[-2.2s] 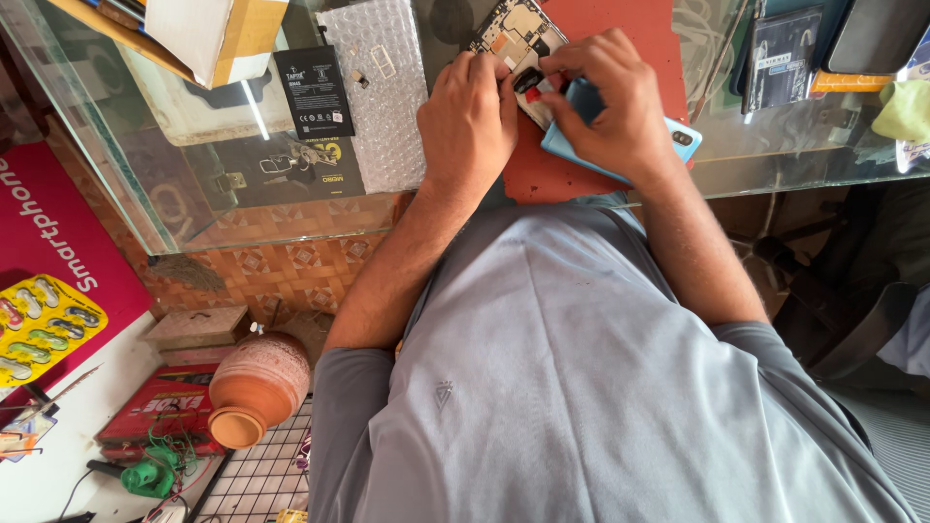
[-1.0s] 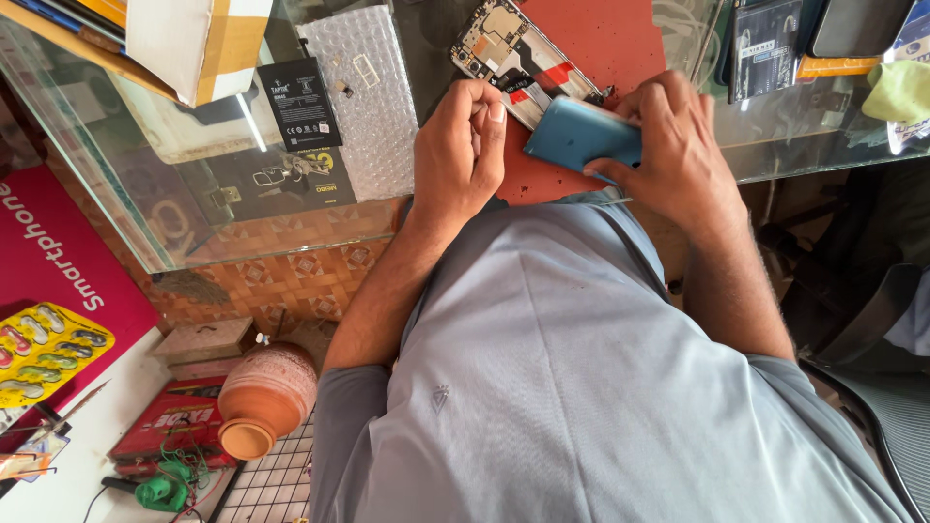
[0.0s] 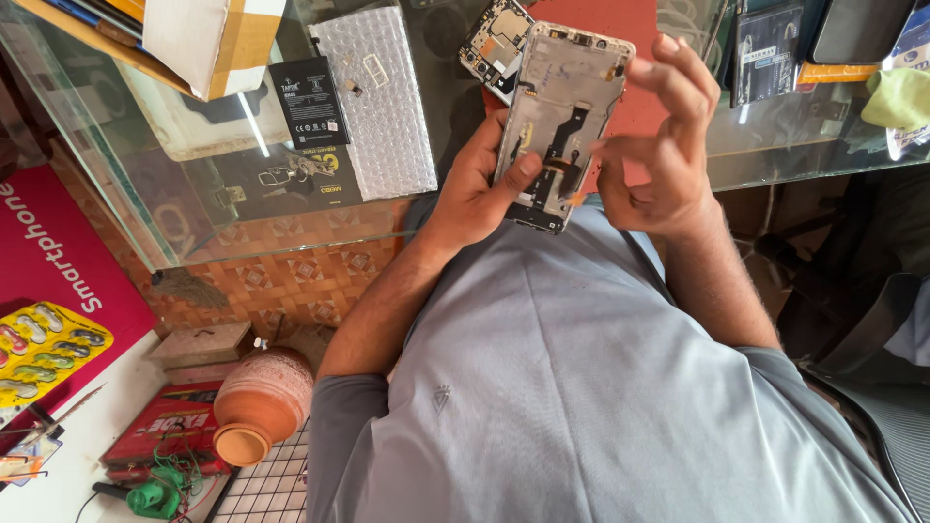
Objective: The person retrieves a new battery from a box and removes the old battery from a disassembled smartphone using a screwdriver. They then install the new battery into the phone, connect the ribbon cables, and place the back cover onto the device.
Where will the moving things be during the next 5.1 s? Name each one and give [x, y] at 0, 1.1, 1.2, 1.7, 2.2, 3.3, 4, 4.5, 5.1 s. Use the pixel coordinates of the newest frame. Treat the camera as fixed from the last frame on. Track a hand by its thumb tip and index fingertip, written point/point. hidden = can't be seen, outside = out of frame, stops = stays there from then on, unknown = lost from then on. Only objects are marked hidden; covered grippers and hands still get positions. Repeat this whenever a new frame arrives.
light blue phone back cover: [564, 126] [599, 126] [598, 120] [559, 114] [525, 142] [528, 135] [552, 128] [580, 118] [572, 124]
white SIM card tray: [375, 73] [375, 73] [375, 73] [375, 73] [375, 73] [522, 88] [548, 78] [582, 65] [573, 70]
small black phone component: [356, 90] [356, 90] [370, 90] [447, 93] [534, 95] [552, 77] [589, 67] [605, 65] [595, 69]
left hand: [534, 160]/[544, 124] [471, 127]/[445, 101] [401, 102]/[358, 80] [381, 96]/[372, 87] [519, 100]/[514, 82] [493, 94]/[494, 55] [385, 71]/[371, 56] [350, 85]/[359, 64] [443, 83]/[437, 72]
right hand: [602, 154]/[608, 144] [594, 99]/[649, 30] [593, 93]/[650, 27] [551, 88]/[596, 15] [518, 127]/[543, 49] [520, 118]/[546, 43] [547, 105]/[582, 35] [575, 92]/[618, 28] [585, 89]/[610, 32]

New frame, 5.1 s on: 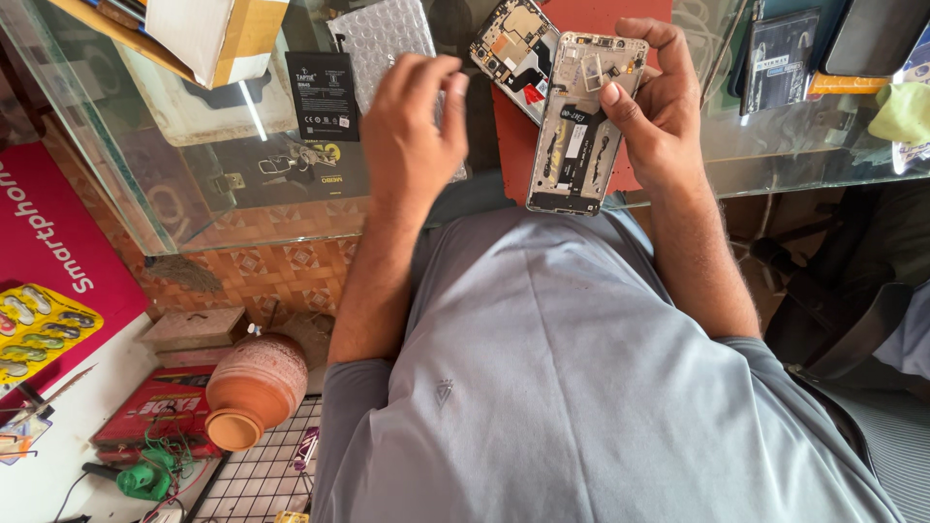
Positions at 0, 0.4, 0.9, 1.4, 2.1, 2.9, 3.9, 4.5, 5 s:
light blue phone back cover: [586, 125] [588, 121] [624, 111] [613, 117] [487, 117] [645, 163] [599, 134] [583, 140] [588, 138]
white SIM card tray: [591, 71] [584, 74] [626, 66] [613, 72] [543, 87] [460, 104] stops
bubble wrap sleeve: [389, 73] [389, 73] [389, 73] [389, 73] [388, 84] [388, 95] stops
small black phone component: [612, 71] [607, 68] [652, 57] [636, 62] hidden hidden hidden hidden hidden
left hand: [458, 76]/[453, 64] [543, 109]/[552, 76] [484, 79]/[473, 56] [592, 153]/[595, 69] [429, 110]/[399, 69] [564, 197]/[571, 190] [501, 104]/[509, 117] [507, 97]/[505, 92] [524, 117]/[506, 95]
right hand: [602, 91]/[630, 35] [602, 83]/[633, 32] [640, 65]/[674, 23] [627, 72]/[659, 35] [481, 82]/[495, 5] [663, 107]/[656, 92] [643, 137]/[654, 134] [610, 157]/[651, 149] [741, 114]/[796, 64]

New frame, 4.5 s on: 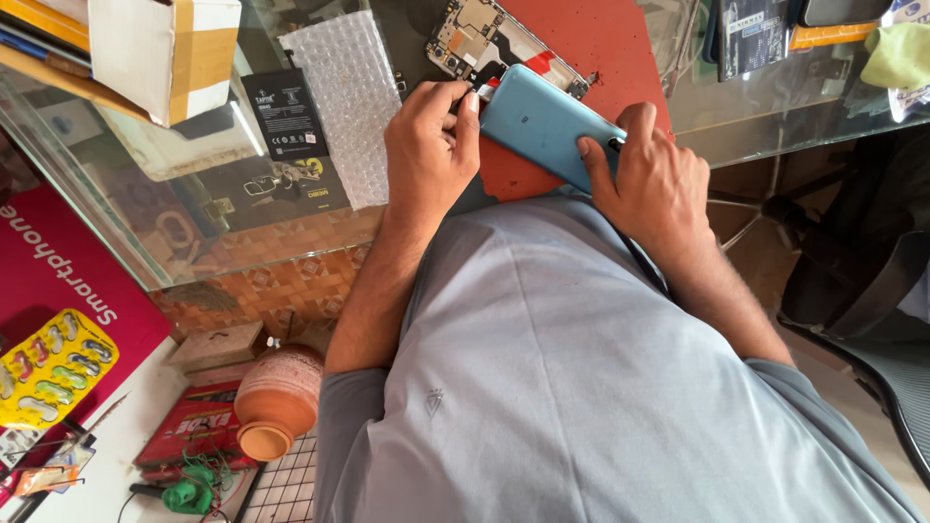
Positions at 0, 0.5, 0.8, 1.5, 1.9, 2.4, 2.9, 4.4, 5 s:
light blue phone back cover: [557, 131] [561, 128] [558, 130] [560, 151] [553, 155] [543, 160] [543, 160] [536, 157] [544, 155]
opened phone body with exposed circuit board: [507, 49] [507, 49] [507, 49] [507, 49] [507, 49] [492, 65] stops
black battery with blue label: [753, 29] [745, 27] [758, 11] [557, 40] [532, 76] [518, 77] [509, 78] [501, 74] [501, 74]
left hand: [473, 96]/[470, 91] [495, 114]/[474, 93] [512, 131]/[467, 84] [515, 160]/[509, 129] [498, 158]/[485, 146] [463, 76]/[454, 54] [460, 76]/[455, 60] [478, 108]/[478, 101] [475, 105]/[454, 96]
right hand: [587, 144]/[629, 132] [720, 85]/[771, 27] [793, 59]/[798, 32] [593, 45]/[590, 30] [575, 64]/[573, 49] [563, 68]/[558, 54] [542, 85]/[539, 67] [535, 123]/[539, 88] [539, 200]/[554, 97]

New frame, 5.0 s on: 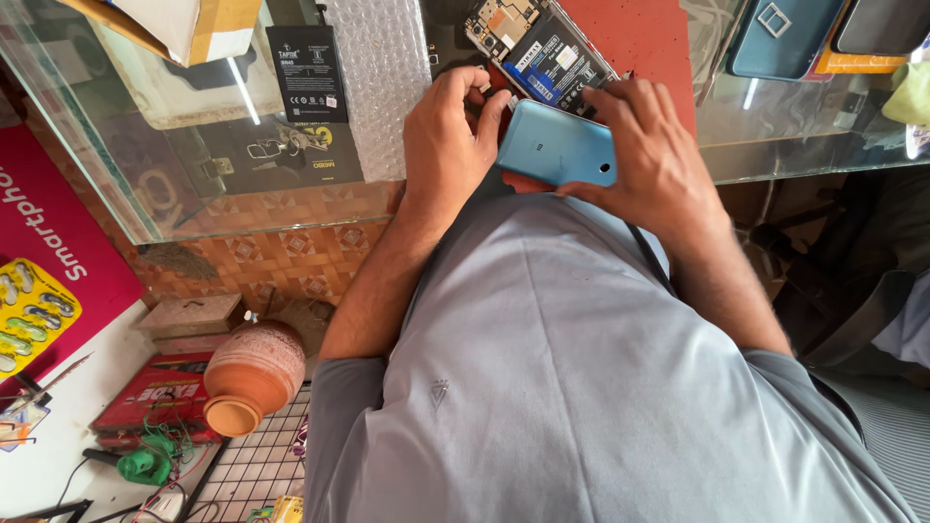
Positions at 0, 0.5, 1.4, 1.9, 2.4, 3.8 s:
light blue phone back cover: [571, 150] [573, 149] [574, 129] [601, 108] [601, 116] [580, 142]
opened phone body with exposed circuit board: [541, 54] [541, 54] [541, 54] [541, 54] [541, 54] [515, 44]
left hand: [506, 92]/[485, 79] [498, 89]/[492, 84] [496, 54]/[495, 42] [500, 70]/[498, 46] [508, 82]/[501, 64] [505, 103]/[510, 70]
right hand: [561, 196]/[590, 91] [577, 181]/[609, 129] [587, 156]/[606, 134] [614, 134]/[634, 111] [595, 111]/[625, 77] [532, 73]/[516, 61]

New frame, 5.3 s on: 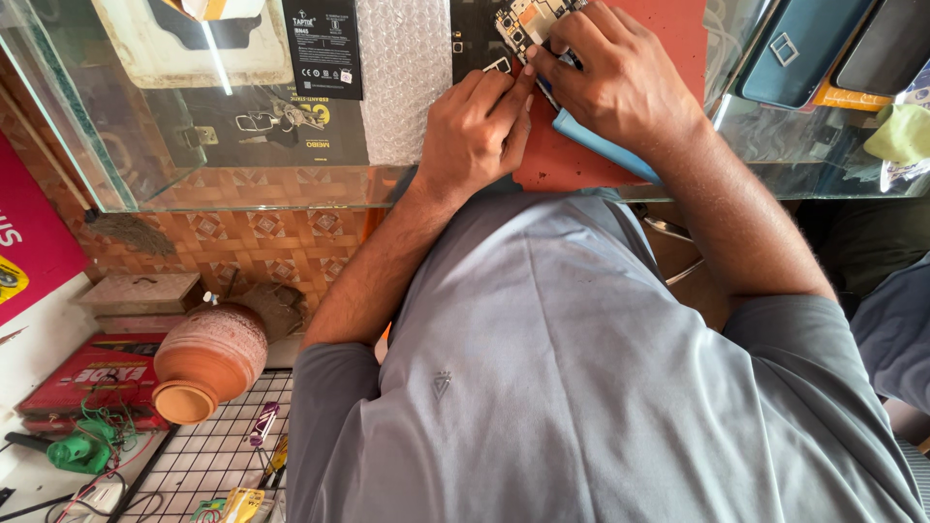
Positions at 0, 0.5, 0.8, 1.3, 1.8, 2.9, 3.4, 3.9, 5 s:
left hand: [524, 101]/[534, 68] [525, 103]/[533, 66] [526, 102]/[534, 66] [512, 83]/[517, 61] [503, 44]/[504, 0] [521, 45]/[487, 6] [508, 57]/[519, 31] [515, 102]/[535, 61] [512, 100]/[532, 63]
right hand: [548, 66]/[553, 63] [553, 71]/[550, 60] [557, 72]/[546, 57] [558, 77]/[540, 57] [556, 77]/[541, 59] [556, 73]/[556, 47] [572, 65]/[561, 46] [560, 60]/[555, 51] [551, 72]/[546, 58]

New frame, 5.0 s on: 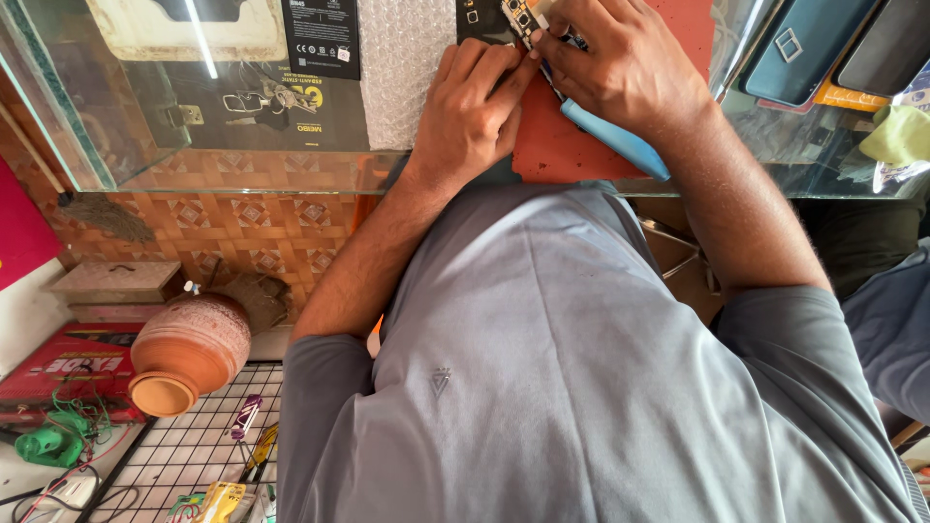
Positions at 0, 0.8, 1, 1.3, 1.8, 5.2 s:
light blue phone back cover: [616, 139] [616, 139] [616, 139] [616, 139] [616, 139] [614, 112]
opened phone body with exposed circuit board: [543, 32] [550, 45] [552, 50] [550, 51] [554, 43] [565, 46]
left hand: [515, 88]/[537, 50] [509, 89]/[535, 46] [508, 88]/[534, 45] [508, 82]/[533, 42] [511, 81]/[527, 51] outside/[478, 19]
right hand: [555, 62]/[551, 46] [585, 48]/[575, 30] [589, 50]/[581, 34] [579, 52]/[573, 43] [563, 60]/[546, 41] [604, 65]/[609, 19]

